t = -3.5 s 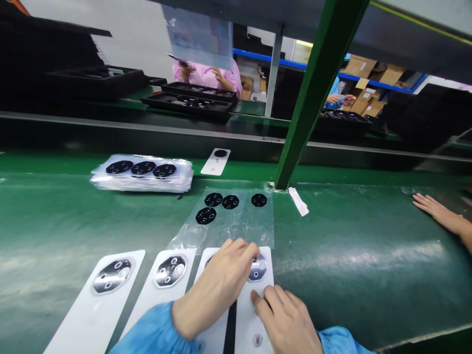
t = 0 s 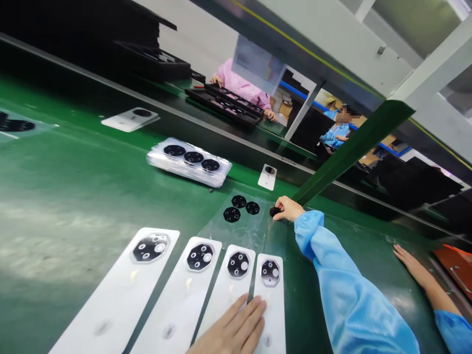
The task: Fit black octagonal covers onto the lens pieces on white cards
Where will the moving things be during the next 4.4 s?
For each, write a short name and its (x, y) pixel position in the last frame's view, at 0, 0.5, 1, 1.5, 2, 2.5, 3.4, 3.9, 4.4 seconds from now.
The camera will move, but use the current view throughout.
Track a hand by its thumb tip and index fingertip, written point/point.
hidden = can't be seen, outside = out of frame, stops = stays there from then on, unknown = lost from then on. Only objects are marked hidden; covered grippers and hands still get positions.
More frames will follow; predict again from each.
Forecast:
white card with lens piece: (268, 307) (268, 307) (268, 307) (268, 307) (271, 316) (157, 278) (149, 257) stops
black octagonal cover: (275, 211) (277, 212) (278, 212) (296, 238) (296, 303) (205, 247) (214, 228) stops
left hand: (257, 346)/(269, 323) (250, 345)/(271, 322) (263, 326)/(272, 306) (265, 307)/(272, 262) (267, 303)/(268, 244) (151, 257)/(172, 224) (146, 237)/(167, 220) (147, 237)/(164, 219) (149, 235)/(168, 219)
right hand: (274, 210)/(275, 206) (274, 211)/(275, 206) (275, 217)/(278, 210) (294, 248)/(295, 230) (304, 345)/(290, 291) (196, 267)/(205, 236) (206, 236)/(217, 217) (203, 237)/(215, 218) (206, 236)/(213, 217)

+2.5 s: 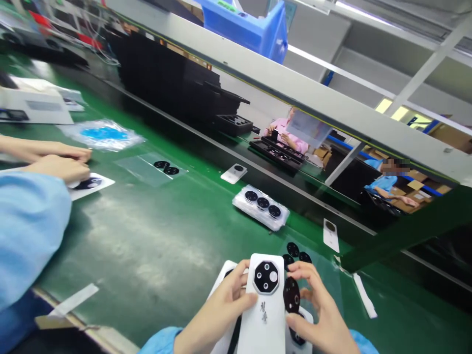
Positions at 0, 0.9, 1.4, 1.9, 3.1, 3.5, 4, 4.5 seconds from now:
white card with lens piece: (263, 315) (252, 292) (251, 291) (252, 292) (257, 305) stops
black octagonal cover: (291, 295) (286, 270) (284, 269) (283, 270) (268, 271) (266, 271) stops
left hand: (264, 294)/(266, 265) (254, 273)/(258, 259) (254, 273)/(257, 258) (256, 272)/(260, 258) (257, 280)/(262, 259) stops
right hand: (289, 314)/(291, 284) (285, 282)/(290, 264) (284, 283)/(288, 265) (286, 282)/(288, 263) (278, 288)/(274, 264) (274, 290)/(268, 266) stops

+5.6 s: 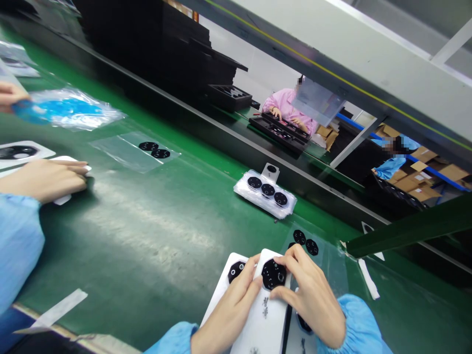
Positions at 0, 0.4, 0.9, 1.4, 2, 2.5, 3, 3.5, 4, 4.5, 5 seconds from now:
white card with lens piece: (264, 310) (261, 311) (259, 312) (259, 312) (258, 311) (261, 318) (263, 328) (266, 326) (270, 330) (288, 330) (280, 337)
black octagonal cover: (274, 274) (272, 276) (271, 278) (271, 279) (269, 275) (273, 278) (278, 285) (278, 284) (283, 287) (287, 282) (285, 294)
left hand: (262, 274)/(267, 253) (265, 270)/(268, 255) (266, 270)/(269, 258) (266, 270)/(270, 259) (265, 266)/(270, 256) (269, 264)/(276, 264) (284, 295)/(283, 269) (282, 288)/(275, 257) (278, 294)/(291, 272) (273, 273)/(285, 280) (283, 279)/(277, 277)
right hand: (276, 289)/(274, 267) (271, 294)/(274, 270) (270, 297)/(276, 272) (269, 299)/(276, 270) (295, 262)/(289, 250) (288, 264)/(284, 257) (290, 269)/(285, 263) (283, 277)/(284, 265) (287, 265)/(288, 268) stops

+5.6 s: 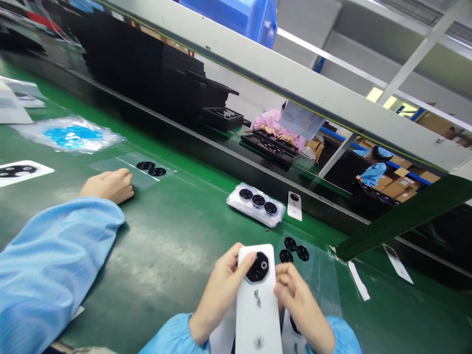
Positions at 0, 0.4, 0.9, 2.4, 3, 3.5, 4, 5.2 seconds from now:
white card with lens piece: (257, 301) (256, 198) hidden (258, 190) stops
black octagonal cover: (257, 266) (249, 180) hidden (271, 192) stops
white card with lens piece: (223, 320) (223, 320) (223, 320) (265, 329) (263, 319) stops
left hand: (258, 254)/(248, 268) (224, 240)/(224, 234) (225, 246)/(224, 242) (266, 312)/(265, 268) (264, 301)/(264, 265) (263, 301)/(264, 263) (263, 303)/(265, 264) (265, 302)/(266, 267)
right hand: (271, 287)/(270, 285) (269, 203)/(267, 206) unknown

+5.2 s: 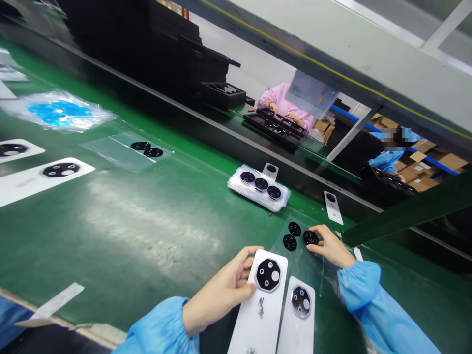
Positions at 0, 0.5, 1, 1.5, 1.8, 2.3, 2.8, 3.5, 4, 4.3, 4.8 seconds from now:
white card with lens piece: (260, 308) (262, 310) (266, 313) (267, 313) (266, 313) (266, 314) (266, 314) (258, 316) (255, 318) (254, 319) (253, 314)
black octagonal cover: (310, 238) (315, 239) (278, 277) (275, 278) (275, 278) (274, 277) (275, 278) (270, 283) (268, 285) (268, 285) (265, 278)
left hand: (265, 290)/(267, 253) (261, 288)/(264, 252) (268, 286)/(270, 256) (268, 285)/(270, 256) (267, 285)/(270, 256) (267, 284)/(270, 256) (268, 285)/(271, 257) (262, 269)/(268, 256) (262, 271)/(268, 258) (261, 271)/(267, 257) (257, 265)/(262, 253)
right hand: (310, 246)/(309, 233) (315, 245)/(313, 233) (287, 292)/(277, 262) (284, 294)/(277, 272) (282, 292)/(275, 271) (282, 292)/(275, 272) (282, 293)/(275, 274) (273, 298)/(274, 282) (268, 302)/(274, 284) (268, 306)/(274, 283) (284, 267)/(283, 254)

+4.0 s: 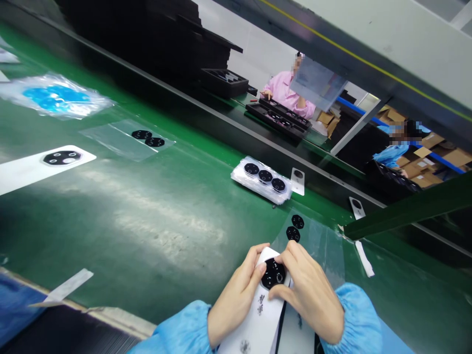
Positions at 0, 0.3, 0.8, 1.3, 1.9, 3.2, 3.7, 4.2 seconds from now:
white card with lens piece: (260, 305) (260, 306) (259, 301) (259, 307) (255, 307) (279, 322) (273, 302) (271, 306)
black octagonal cover: (273, 274) (273, 274) (270, 268) (272, 272) (270, 272) (279, 285) (274, 265) (273, 266)
left hand: (267, 261)/(272, 248) (266, 261)/(271, 248) (263, 256)/(267, 244) (278, 282)/(266, 246) (276, 288)/(272, 251) (287, 265)/(264, 273) (277, 260)/(274, 261) (281, 286)/(275, 258)
right hand: (272, 290)/(278, 274) (272, 294)/(279, 272) (289, 258)/(287, 245) (281, 272)/(281, 271) (285, 266)/(279, 270) (280, 257)/(292, 273) (285, 271)/(280, 264) (285, 274)/(280, 262)

